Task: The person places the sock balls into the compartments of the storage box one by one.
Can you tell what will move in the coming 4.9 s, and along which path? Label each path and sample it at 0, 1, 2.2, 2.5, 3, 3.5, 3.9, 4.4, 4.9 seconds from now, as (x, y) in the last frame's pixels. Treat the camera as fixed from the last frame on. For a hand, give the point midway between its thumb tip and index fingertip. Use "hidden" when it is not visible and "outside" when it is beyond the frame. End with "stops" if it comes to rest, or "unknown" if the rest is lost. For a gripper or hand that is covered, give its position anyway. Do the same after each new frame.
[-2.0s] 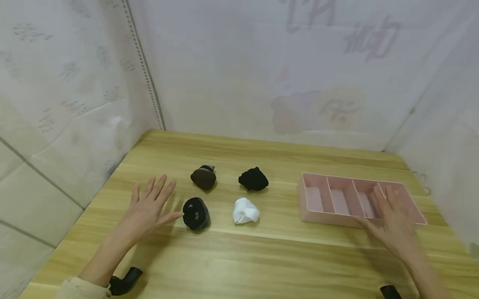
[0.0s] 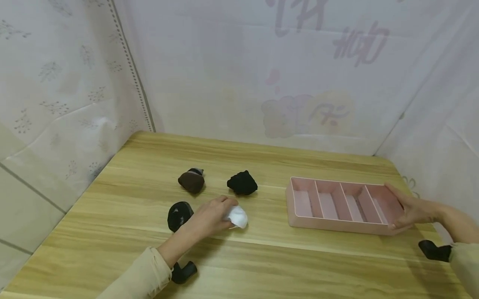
white sock ball: (236, 217) (315, 194) (309, 209) (310, 209) (317, 201) stops
black and gray patterned sock ball: (180, 217) (180, 217) (180, 217) (180, 217) (180, 217) (180, 217) (183, 218) (185, 219) (215, 204)
left hand: (230, 215) (307, 192) (298, 205) (299, 205) (284, 197) (193, 195) (181, 214) (182, 220) (213, 205)

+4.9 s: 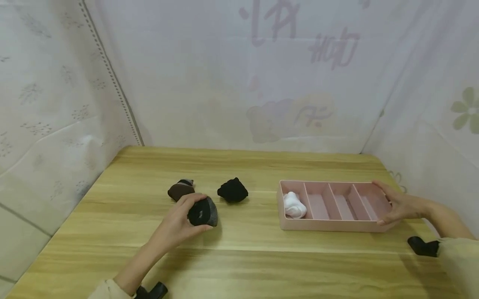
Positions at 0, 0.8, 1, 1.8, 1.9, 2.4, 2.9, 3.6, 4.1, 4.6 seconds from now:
black and gray patterned sock ball: (203, 213) (305, 190) (317, 190) (323, 205) (323, 206) (323, 208) (322, 207) stops
left hand: (203, 214) (306, 190) (318, 189) (324, 205) (323, 206) (319, 212) (325, 205) (273, 184) (240, 184) (233, 189)

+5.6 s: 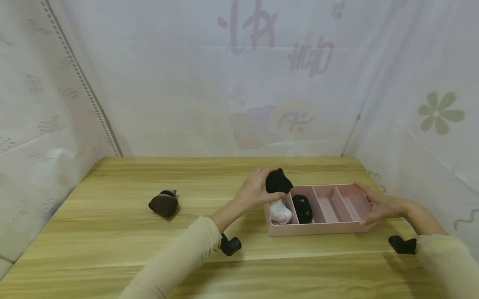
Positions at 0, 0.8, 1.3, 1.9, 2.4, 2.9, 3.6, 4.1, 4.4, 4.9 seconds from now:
plain black sock ball: (278, 182) (330, 193) (334, 198) (331, 206) stops
left hand: (276, 183) (327, 193) (331, 198) (330, 204) (331, 205) (312, 192) (238, 185) (194, 190) (170, 196) (160, 200)

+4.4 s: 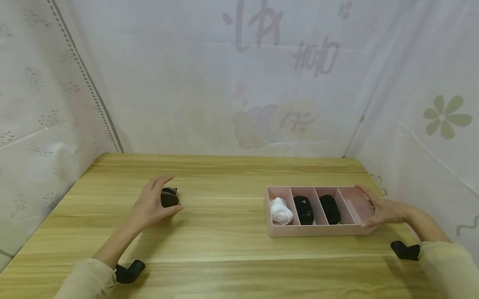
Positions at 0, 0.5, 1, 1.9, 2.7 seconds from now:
brown sock ball: (166, 199) (166, 200) (167, 203) (182, 190) (269, 178)
left hand: (171, 194) (160, 197) (160, 205) (177, 191) (264, 179)

